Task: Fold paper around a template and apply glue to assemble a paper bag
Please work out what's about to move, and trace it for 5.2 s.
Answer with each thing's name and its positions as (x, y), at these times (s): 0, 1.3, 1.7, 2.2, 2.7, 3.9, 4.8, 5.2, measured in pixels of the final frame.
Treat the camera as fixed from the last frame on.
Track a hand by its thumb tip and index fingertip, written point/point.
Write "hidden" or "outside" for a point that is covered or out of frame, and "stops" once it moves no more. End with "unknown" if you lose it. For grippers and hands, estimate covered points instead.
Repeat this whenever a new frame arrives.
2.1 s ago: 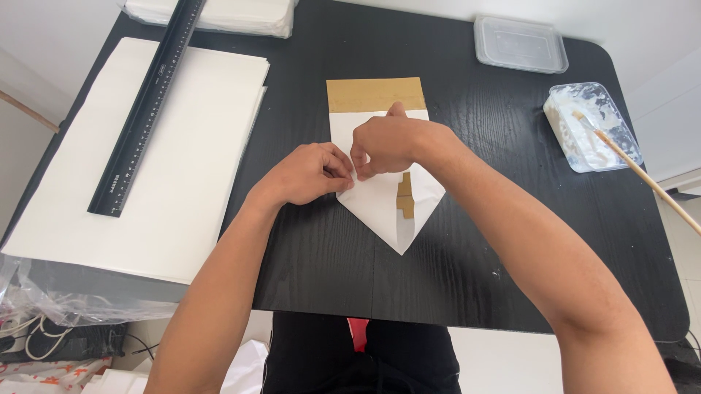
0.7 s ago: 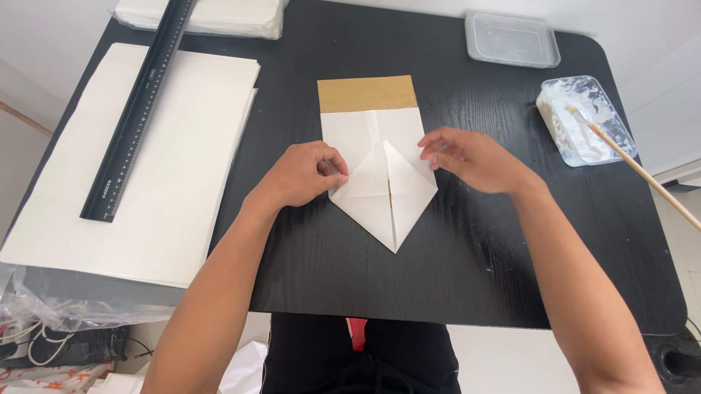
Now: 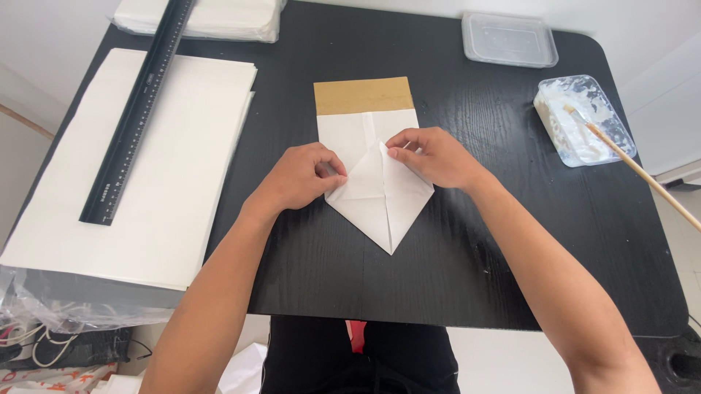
left hand: (339, 181)/(343, 176) (341, 181)/(344, 176) (340, 182)/(343, 177) (338, 182)/(342, 177) (341, 179)/(345, 175) (341, 181)/(345, 173) (350, 174)/(350, 170) (361, 161)/(359, 159)
right hand: (392, 152)/(385, 149) (401, 164)/(402, 151) (435, 207)/(426, 201) (416, 251)/(399, 253) (331, 264)/(329, 212) (412, 212)/(402, 178) (409, 177)/(403, 166) (410, 175)/(402, 166)

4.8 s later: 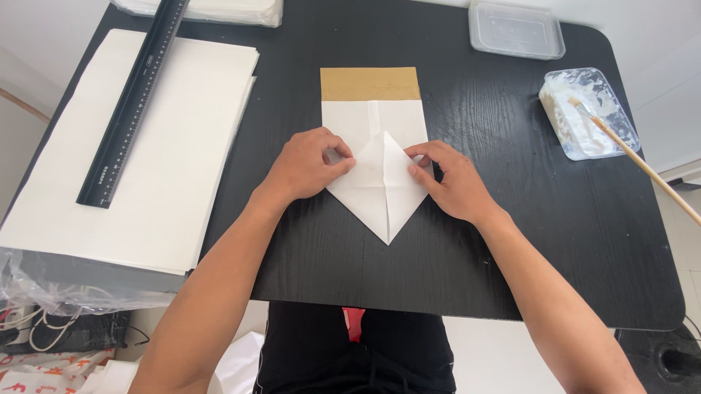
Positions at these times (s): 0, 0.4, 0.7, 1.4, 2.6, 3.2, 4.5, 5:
left hand: (351, 162)/(351, 158) (362, 149)/(360, 147) (374, 141)/(372, 141) (374, 136)/(383, 132) (388, 163)/(377, 128) (383, 159)/(378, 128) (375, 260)/(377, 243) (343, 177)/(345, 160)
right hand: (410, 167)/(404, 155) (411, 164)/(404, 155) (412, 163)/(404, 156) (413, 162)/(404, 156) (410, 163)/(403, 156) (408, 169)/(404, 158) (416, 173)/(412, 168) (416, 174)/(413, 169)

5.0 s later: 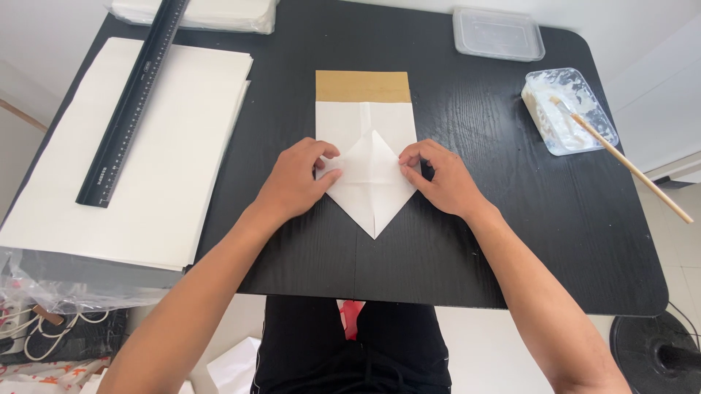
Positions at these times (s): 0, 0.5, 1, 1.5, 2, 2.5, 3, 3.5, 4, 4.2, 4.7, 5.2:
left hand: (335, 174)/(336, 158) (349, 157)/(350, 155) (353, 159)/(357, 152) (367, 156)/(373, 146) (353, 160)/(354, 150) (343, 163)/(345, 157) (338, 164)/(344, 158) (338, 165)/(344, 158) (338, 165)/(344, 158) (339, 165)/(345, 157) (340, 164)/(346, 157) (349, 163)/(354, 156)
right hand: (405, 170)/(402, 164) (401, 163)/(402, 147) (398, 162)/(401, 142) (399, 162)/(402, 143) (400, 159)/(400, 140) (353, 141)/(347, 127) (355, 152)/(357, 150) (366, 140)/(365, 138) (368, 130)/(365, 131) (366, 131)/(362, 130) (369, 124)/(366, 122) (402, 161)/(398, 150)

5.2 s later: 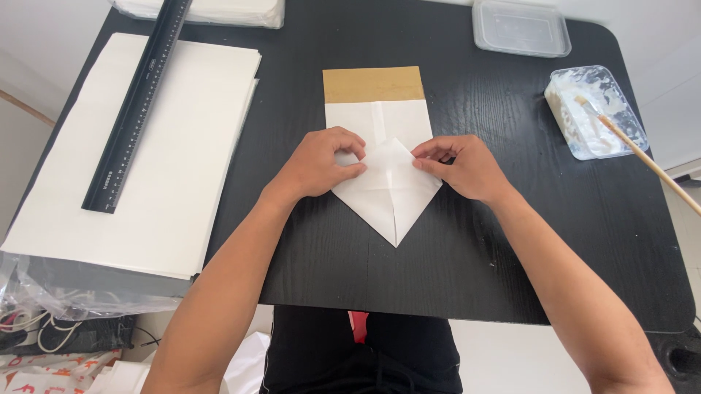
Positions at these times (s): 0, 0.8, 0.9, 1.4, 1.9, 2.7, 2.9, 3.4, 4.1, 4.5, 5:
left hand: (363, 169)/(367, 161) (364, 165)/(371, 154) (364, 165)/(371, 156) (368, 166)/(376, 161) (364, 176)/(369, 177) (370, 191)/(380, 196) (367, 184)/(375, 189) (376, 205)/(390, 210) (379, 196)/(393, 201) (360, 179)/(372, 170) (364, 180)/(377, 175)
right hand: (417, 166)/(413, 155) (415, 163)/(413, 151) (415, 163)/(413, 151) (416, 164)/(411, 159) (419, 170)/(413, 168) (412, 195)/(401, 197) (413, 195)/(400, 197) (411, 192)/(404, 195) (410, 191)/(406, 194) (413, 191)/(403, 195) (424, 209)/(405, 211)

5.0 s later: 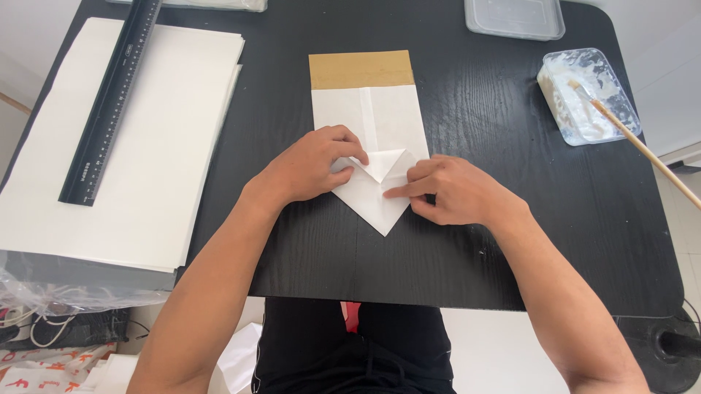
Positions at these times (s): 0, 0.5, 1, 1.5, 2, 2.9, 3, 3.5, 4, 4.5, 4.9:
wooden-handled glue brush: (647, 152) (647, 152) (647, 152) (647, 152) (647, 152) (647, 152) (647, 152) (647, 152) (647, 152) (668, 106) (689, 68)
left hand: (351, 168)/(365, 164) (349, 168)/(365, 163) (347, 167)/(365, 163) (347, 167)/(365, 162) (346, 168)/(364, 163) (347, 169)/(353, 170) (351, 172)/(358, 176) (344, 170)/(350, 174) (341, 164)/(345, 166) (344, 164)/(350, 163) (345, 162)/(351, 160)
right hand: (412, 198)/(393, 200) (418, 196)/(387, 191) (416, 204)/(391, 209) (412, 214)/(421, 231) (428, 221)/(391, 226) (414, 172)/(401, 167) (412, 176)/(397, 174) (409, 183)/(390, 185) (550, 187)/(542, 188) outside outside/(694, 65)

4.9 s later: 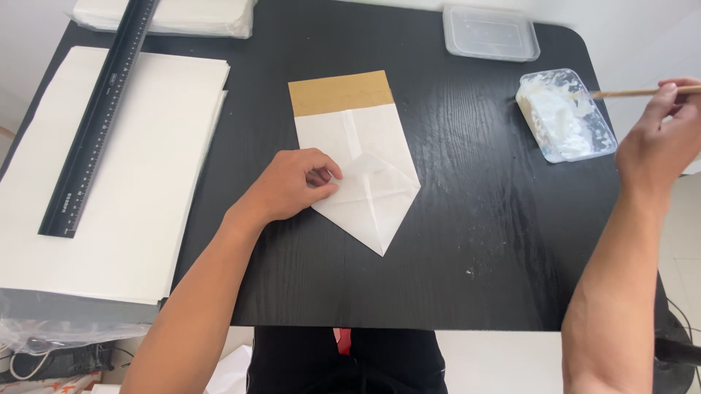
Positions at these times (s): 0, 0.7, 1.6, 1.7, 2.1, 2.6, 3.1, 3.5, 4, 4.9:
wooden-handled glue brush: (655, 92) (628, 103) (564, 184) (533, 203) (444, 237) (431, 239) (430, 239) (425, 244) (432, 238) (417, 248)
left hand: (332, 186)/(337, 184) (337, 183)/(344, 179) (334, 176)/(339, 178) (334, 176)/(340, 178) (338, 176)/(342, 170) (337, 173)/(345, 166) stops
right hand: (678, 87)/(661, 87) (648, 101)/(634, 99) (590, 190)/(585, 191) (560, 209)/(557, 209) (458, 246)/(456, 239) (448, 246)/(449, 240) (445, 245)/(446, 239) (439, 249)/(440, 243) (444, 246)/(446, 239) (427, 252)/(429, 245)

